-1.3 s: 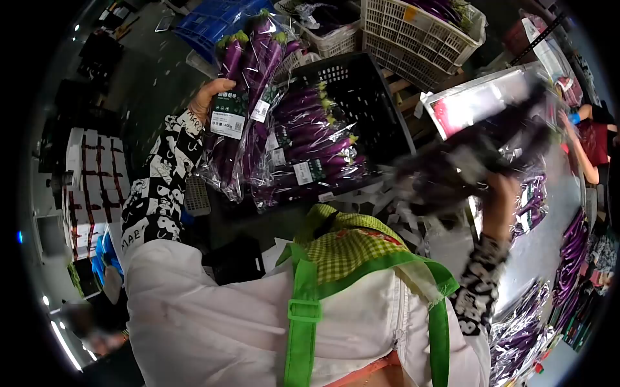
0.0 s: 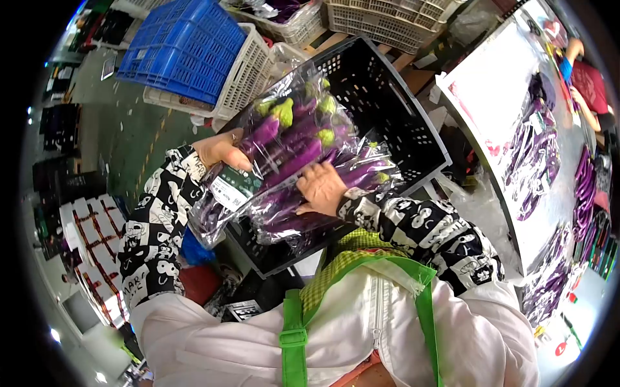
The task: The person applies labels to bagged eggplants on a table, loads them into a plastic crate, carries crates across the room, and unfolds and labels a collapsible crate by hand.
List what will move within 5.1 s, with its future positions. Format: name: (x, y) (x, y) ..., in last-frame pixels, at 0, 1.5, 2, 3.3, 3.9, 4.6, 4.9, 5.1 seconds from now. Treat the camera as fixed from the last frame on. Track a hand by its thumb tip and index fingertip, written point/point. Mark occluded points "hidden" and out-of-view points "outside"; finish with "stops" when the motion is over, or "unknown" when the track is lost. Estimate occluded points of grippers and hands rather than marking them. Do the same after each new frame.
bunch of bagged eggplants: (266, 155) (317, 145) hidden hidden hidden hidden (313, 90) (313, 90)
bunch of bagged eggplants: (325, 201) (350, 159) stops
bunch of bagged eggplants: (531, 121) (531, 121) (529, 140) (537, 131) (530, 127) (336, 111) (329, 119) (329, 117)
bunch of bagged eggplants: (536, 174) (540, 188) (536, 184) (565, 202) (532, 168) (545, 164) (519, 81) (432, 50)
left hand: (258, 155)/(275, 152) (374, 129)/(363, 107) (542, 138)/(534, 117) (558, 124)/(553, 124) (553, 115)/(552, 117) (315, 130)/(315, 110) (333, 119)/(332, 104) (335, 117)/(324, 92)
right hand: (301, 209)/(306, 181) (539, 180)/(549, 183) (543, 183)/(542, 192) (572, 197)/(569, 192) (543, 162)/(539, 163) (555, 163)/(554, 161) (524, 106)/(527, 100) (437, 73)/(445, 69)

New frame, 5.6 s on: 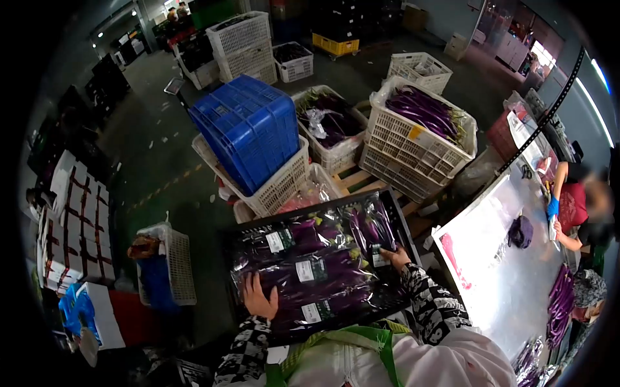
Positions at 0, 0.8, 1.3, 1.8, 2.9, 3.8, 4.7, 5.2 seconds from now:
black plastic crate: (320, 266) (320, 266) (321, 266) (321, 268) (322, 267) (299, 285) (215, 282) (176, 251)
left hand: (274, 287)/(257, 273) (284, 279)/(266, 269) (235, 290)/(220, 293) (230, 284)/(216, 288) (228, 285)/(214, 286) (209, 273)/(216, 283) (138, 287)/(145, 295) (121, 264)/(127, 273)
right hand: (381, 249)/(389, 243) (371, 269)/(384, 253) (401, 248)/(411, 249) (400, 250)/(409, 247) (399, 252)/(412, 240) (388, 284)/(395, 284) (281, 278)/(294, 274) (212, 233)/(220, 227)

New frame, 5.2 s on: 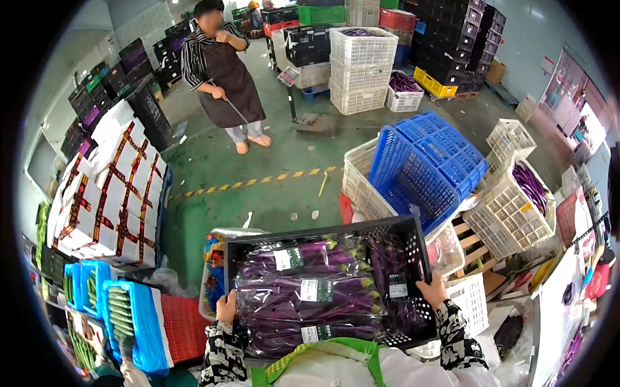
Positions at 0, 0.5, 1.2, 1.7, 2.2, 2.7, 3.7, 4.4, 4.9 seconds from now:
black plastic crate: (329, 288) (285, 256) (289, 159) (299, 121) (328, 98) (366, 88) (423, 75) (451, 74) (461, 77)
left hand: (232, 291)/(234, 301) (203, 287)/(210, 296) (209, 191)/(210, 200) (232, 128)/(226, 137) (281, 91)/(276, 96) (322, 76)/(316, 80) (400, 62)/(396, 65) (431, 60)/(425, 61) (448, 63)/(442, 65)
right hand: (418, 282)/(423, 275) (363, 225)/(373, 223) (339, 138)/(347, 140) (347, 112)/(354, 117) (370, 107)/(377, 112) (405, 98)/(410, 103) (445, 88)/(448, 92) (475, 90)/(477, 94) (486, 97)/(489, 101)

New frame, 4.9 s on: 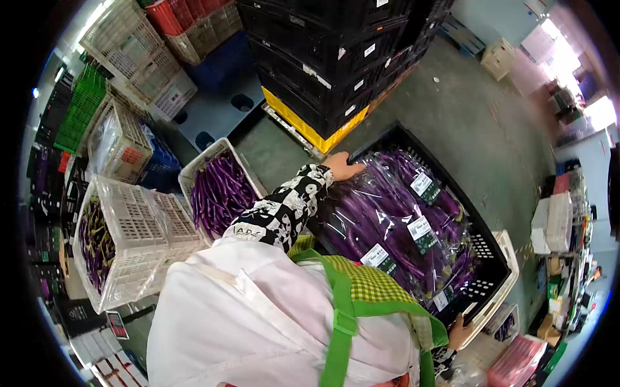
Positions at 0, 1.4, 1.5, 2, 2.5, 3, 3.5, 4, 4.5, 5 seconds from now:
black plastic crate: (407, 227) (353, 217) (345, 220) (297, 233) (205, 203) (184, 167) (185, 116) (198, 115) (202, 122) (198, 130)
left hand: (364, 166)/(344, 157) (274, 221)/(264, 234) (264, 236)/(252, 247) (228, 293)/(227, 300) (176, 282)/(180, 289) (177, 259)/(184, 277) (157, 166)/(156, 171) (168, 116)/(165, 123) (184, 139)/(180, 142) (178, 145)/(171, 148)
right hand: (460, 313)/(463, 314) (446, 209)/(449, 204) (440, 201)/(443, 198) (368, 173)/(371, 170) (266, 131)/(271, 128) (210, 112)/(218, 110) (231, 81)/(233, 81) (247, 111)/(248, 114) (242, 122)/(242, 126) (214, 147)/(215, 150)

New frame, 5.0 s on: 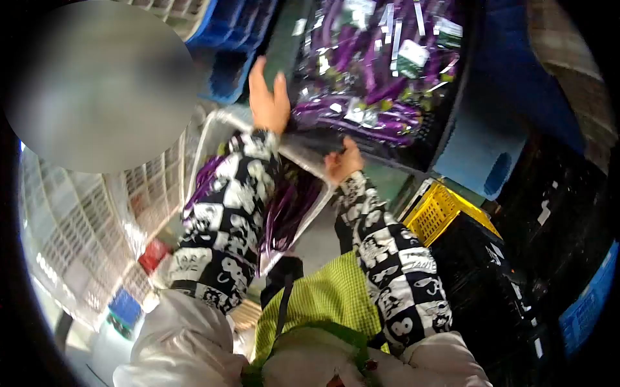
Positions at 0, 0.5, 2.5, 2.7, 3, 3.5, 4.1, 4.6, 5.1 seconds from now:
white crate of loose eggplants: (276, 198) (235, 199) (215, 240) (215, 240) (215, 240) hidden hidden hidden hidden
left hand: (281, 75)/(261, 58) (227, 256)/(227, 262) (246, 311)/(251, 310) (235, 319)/(239, 317) (204, 309)/(206, 309) (92, 335)/(93, 333) (72, 311)/(71, 309) (75, 301)/(73, 297) (96, 292)/(93, 289)
right hand: (345, 136)/(340, 146) (325, 196)/(338, 187) (231, 300)/(229, 296) (210, 279)/(211, 281) (184, 264)/(184, 260) (137, 247)/(138, 242) (76, 220)/(76, 221) (77, 200)/(76, 201) (89, 249)/(90, 248)

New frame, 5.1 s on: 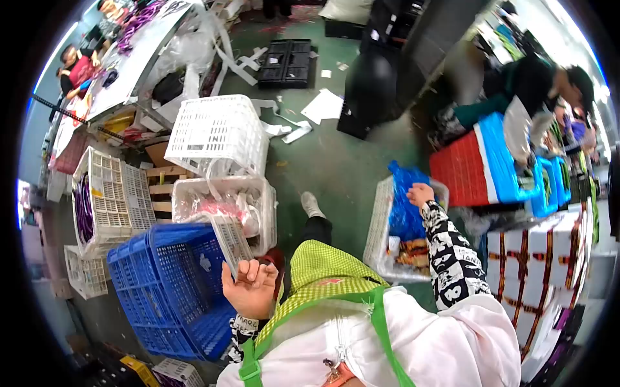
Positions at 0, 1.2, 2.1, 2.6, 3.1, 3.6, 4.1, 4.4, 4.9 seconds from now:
black collapsible crate: (286, 63) (286, 63) (280, 59) (294, 30) (250, 13) (206, 84) (203, 114) (204, 111) (200, 103)
left hand: (224, 261)/(243, 276) (225, 114)/(205, 116) (225, 113)/(206, 115) (226, 105)/(207, 106) (216, 71)/(225, 80) (253, 119)/(268, 134) (264, 115)/(283, 127) (283, 110)/(286, 121) (229, 110)/(219, 122)
right hand: (411, 189)/(410, 186) (306, 66)/(307, 66) (284, 57)/(296, 53) (293, 28)/(296, 22) (269, 4)/(250, 7) (208, 64)/(196, 75) (200, 98)/(195, 109) (194, 90)/(190, 96) (197, 74)/(197, 75)

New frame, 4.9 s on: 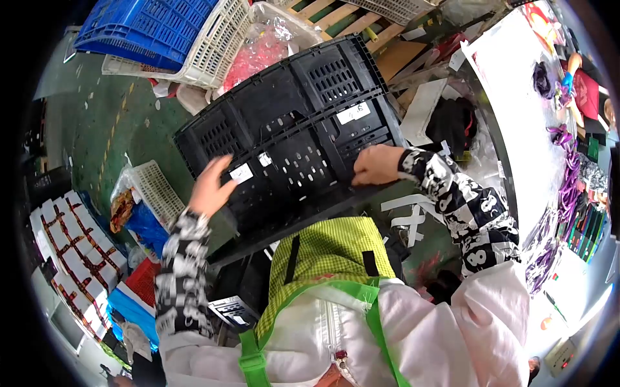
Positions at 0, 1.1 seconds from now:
black collapsible crate: (291, 150) (278, 147)
left hand: (234, 181)/(229, 158) (248, 64)/(231, 59)
right hand: (353, 182)/(361, 177) (350, 123)/(349, 116)

